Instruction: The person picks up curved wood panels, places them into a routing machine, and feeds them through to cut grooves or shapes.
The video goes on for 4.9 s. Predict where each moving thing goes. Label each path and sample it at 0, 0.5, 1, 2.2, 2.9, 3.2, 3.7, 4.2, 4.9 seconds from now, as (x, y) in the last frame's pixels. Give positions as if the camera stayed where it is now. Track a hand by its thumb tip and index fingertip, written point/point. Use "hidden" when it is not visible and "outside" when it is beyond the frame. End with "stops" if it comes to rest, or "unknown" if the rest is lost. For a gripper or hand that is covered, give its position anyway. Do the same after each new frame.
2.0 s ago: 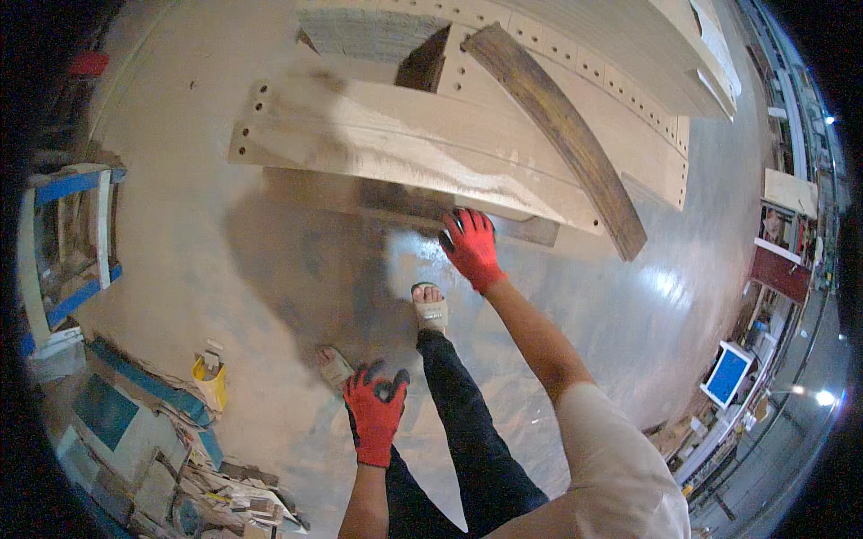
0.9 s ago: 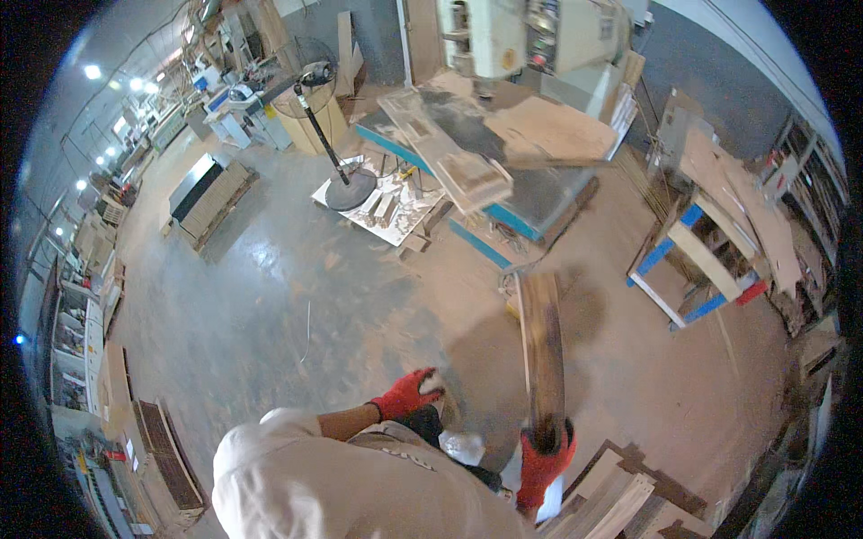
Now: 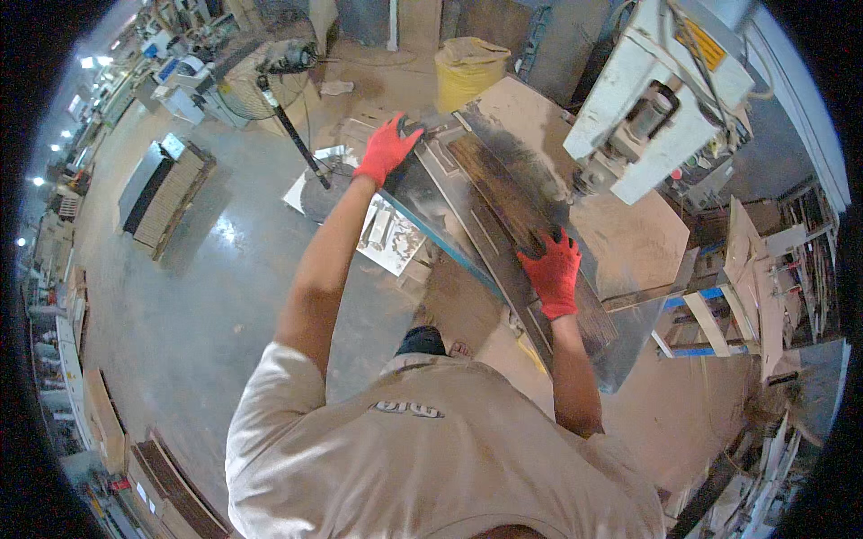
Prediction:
curved dark wood panel with golden grain: (519, 216) (518, 220) (512, 208) (494, 226) (489, 237) (489, 233) (490, 219) (485, 210) (464, 173)
long wooden routing jig with stop blocks: (496, 240) (499, 252) (501, 253) (461, 242) (460, 245) (458, 242) (461, 233) (464, 235) (447, 195)
thin dark wood offcut strip: (645, 294) (645, 294) (645, 294) (645, 294) (615, 272) hidden hidden hidden hidden
left hand: (422, 134)/(402, 115) (463, 133)/(451, 113) (467, 141)/(447, 120) (408, 121)/(410, 116) (411, 124)/(415, 117) (398, 124)/(399, 121) (391, 135)/(391, 134) (386, 146)/(382, 133) (343, 143)/(333, 133)
right hand: (521, 256)/(541, 232) (524, 270)/(544, 245) (527, 267)/(548, 240) (575, 327)/(582, 330) (587, 305)/(615, 299) (622, 309)/(650, 317) (574, 321)/(601, 326) (577, 299)/(603, 300) (567, 222)/(598, 235)

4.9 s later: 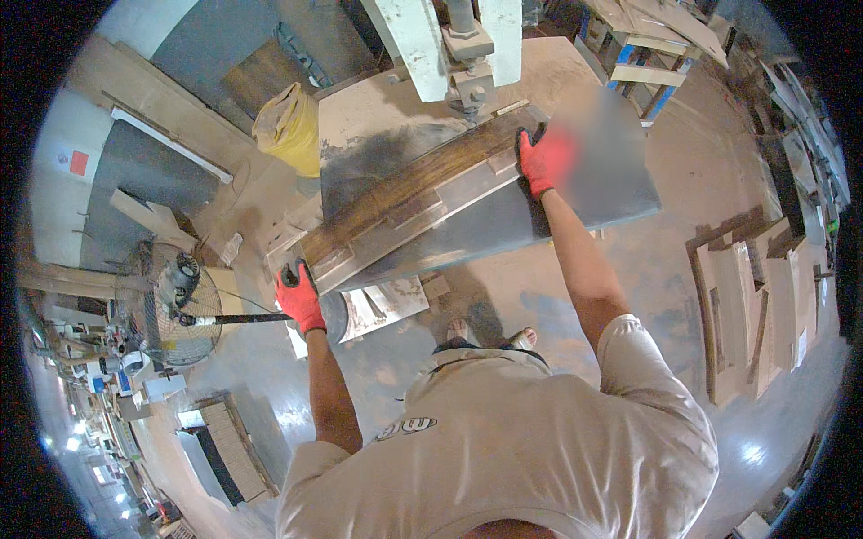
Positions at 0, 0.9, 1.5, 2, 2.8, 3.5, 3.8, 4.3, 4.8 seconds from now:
curved dark wood panel with golden grain: (411, 183) (407, 175) (405, 171) (410, 159) (420, 139) (436, 135) (455, 133) (483, 131) (523, 134)
long wooden routing jig with stop blocks: (418, 213) (410, 205) (409, 198) (413, 188) (421, 165) (439, 161) (459, 156) (487, 154) (525, 157)
left hand: (301, 265)/(284, 266) (295, 255)/(284, 256) (292, 236)/(280, 238) (293, 216)/(284, 218) (302, 184)/(296, 189) (316, 172)/(307, 175) (330, 163)/(319, 163) (355, 148)/(340, 146) (388, 138)/(371, 135)

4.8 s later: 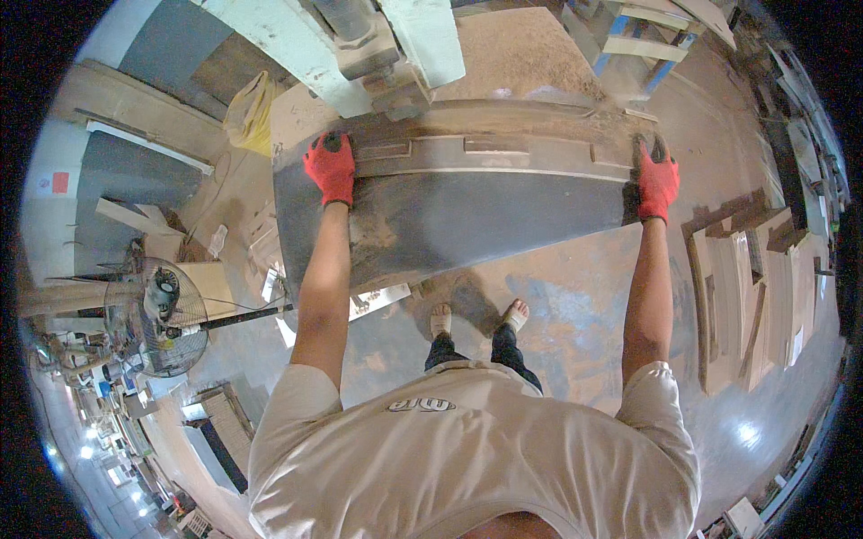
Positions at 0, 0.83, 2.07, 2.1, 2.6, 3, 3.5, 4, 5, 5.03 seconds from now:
curved dark wood panel with golden grain: (492, 125) (504, 132) (513, 145) (513, 145) (513, 147) (514, 149) (516, 155) (515, 170) (412, 239) (411, 240)
long wooden routing jig with stop blocks: (495, 151) (501, 157) (508, 171) (508, 171) (508, 175) (509, 178) (508, 182) (509, 192) (437, 246) (437, 247)
left hand: (344, 136)/(325, 133) (351, 132)/(333, 128) (358, 134)/(343, 129) (358, 134)/(343, 129) (359, 133)/(345, 129) (360, 133)/(346, 129) (363, 131)/(346, 125) (365, 139)/(350, 133) (330, 268)/(296, 214) (331, 276)/(295, 217)
right hand: (637, 140)/(659, 137) (651, 157)/(670, 155) (661, 188)/(679, 184) (661, 188)/(678, 185) (662, 194)/(680, 194) (663, 202)/(681, 199) (662, 211)/(682, 212) (662, 232)/(682, 231) (404, 264)/(393, 217) (398, 264)/(387, 219)

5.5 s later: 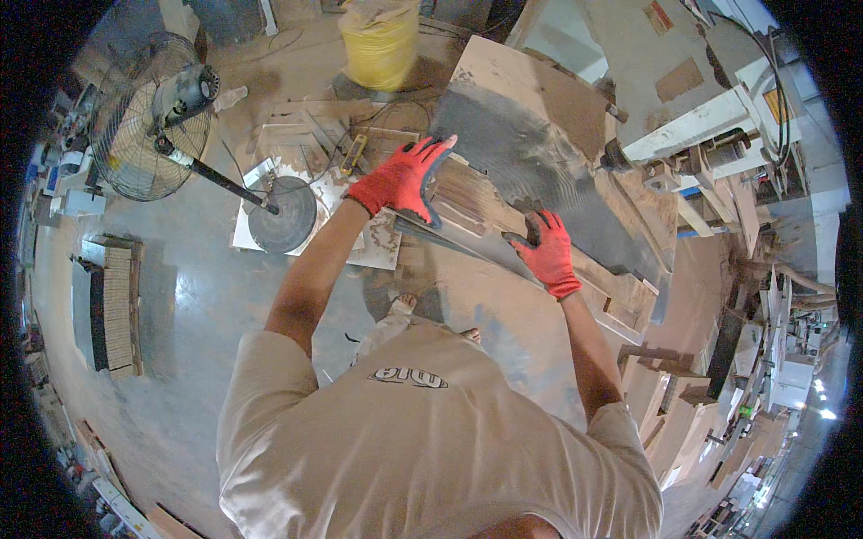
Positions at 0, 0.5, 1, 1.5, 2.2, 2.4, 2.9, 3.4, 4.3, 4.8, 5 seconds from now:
curved dark wood panel with golden grain: (529, 229) (552, 235) (605, 292) (596, 386) (576, 472) (557, 476) (545, 457) (593, 472) (648, 454) (662, 456) (660, 455)
long wooden routing jig with stop blocks: (506, 245) (508, 250) (518, 250) (560, 266) stops
left hand: (429, 218)/(455, 139) (432, 224)/(459, 143) (434, 218)/(467, 150) (548, 294)/(573, 266) (597, 408)/(620, 402) (584, 399)/(603, 400) (612, 385)/(614, 385) (694, 281)/(693, 277) (647, 405)/(639, 398) (661, 420)/(665, 416) (658, 417)/(663, 413)
right hand: (512, 242)/(531, 215) (528, 245)/(541, 208) (585, 296)/(597, 255) (569, 355)/(579, 333) (553, 443)/(575, 435) (549, 440)/(570, 430) (551, 426)/(571, 423) (590, 447)/(605, 446) (643, 486)/(653, 475) stops

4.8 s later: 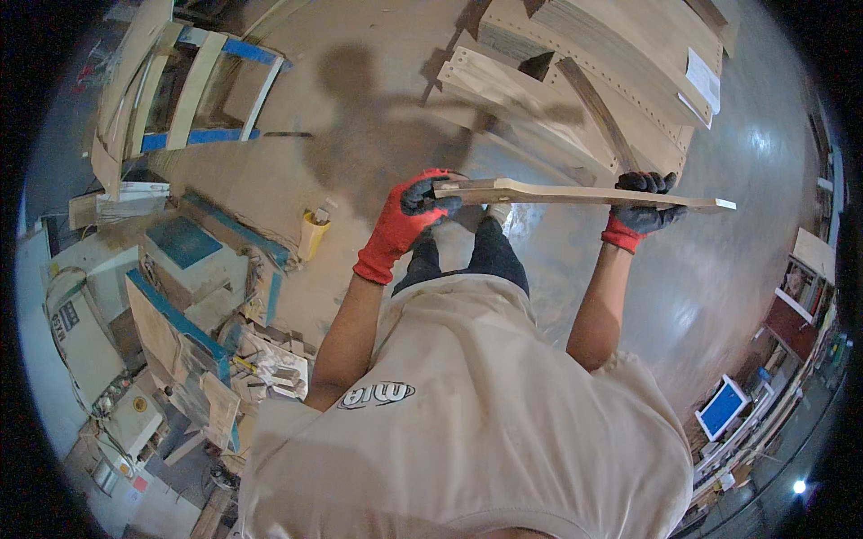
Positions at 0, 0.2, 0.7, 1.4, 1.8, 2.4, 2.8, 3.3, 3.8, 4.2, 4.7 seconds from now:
curved dark wood panel with golden grain: (583, 195) (579, 198) (518, 219) (536, 165) (530, 142) stops
curved brown wood panel: (600, 115) (600, 115) (600, 115) (600, 115) (600, 115) (567, 127) (393, 318) (287, 461) (243, 468) (209, 406) (166, 395)
long wooden routing jig with stop blocks: (216, 408) (216, 408) (216, 408) (216, 408) (216, 408) (216, 408) (216, 408) (216, 408) (216, 408) (216, 408) (232, 388)
left hand: (450, 207)/(455, 180) (446, 205)/(451, 177) (456, 199)/(451, 160) (468, 273)/(455, 247) (484, 260)/(471, 247) (462, 286)/(446, 269) (419, 333)/(389, 308) (298, 435)/(288, 423) (251, 451)/(237, 435) (225, 430)/(203, 437) (239, 407)/(218, 399)
right hand: (685, 215)/(674, 177) (680, 216)/(665, 180) (548, 213)/(538, 211) (549, 161)/(543, 158) (580, 142)/(601, 138) (561, 160)/(584, 135) (441, 319)/(435, 289) (340, 432)/(315, 436) (248, 435)/(240, 445) (224, 393)/(204, 386) (224, 431)/(210, 425)

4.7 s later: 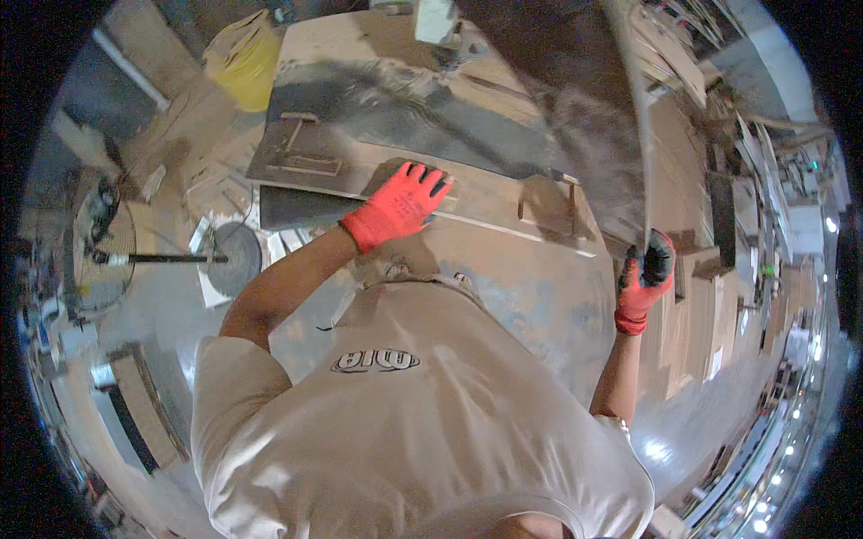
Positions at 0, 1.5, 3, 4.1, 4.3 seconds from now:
curved brown wood panel: (593, 115) (422, 174) (438, 175) (430, 177) (437, 176)
long wooden routing jig with stop blocks: (425, 191) (402, 212) (418, 210) stops
left hand: (427, 219)/(451, 178) (432, 246)/(442, 171) (285, 166)/(266, 140) (333, 229)/(362, 155) (331, 229)/(361, 155)
right hand: (630, 253)/(650, 234) (539, 192)/(541, 164) (569, 215)/(580, 209) (567, 202)/(582, 184) (565, 198)/(579, 181)

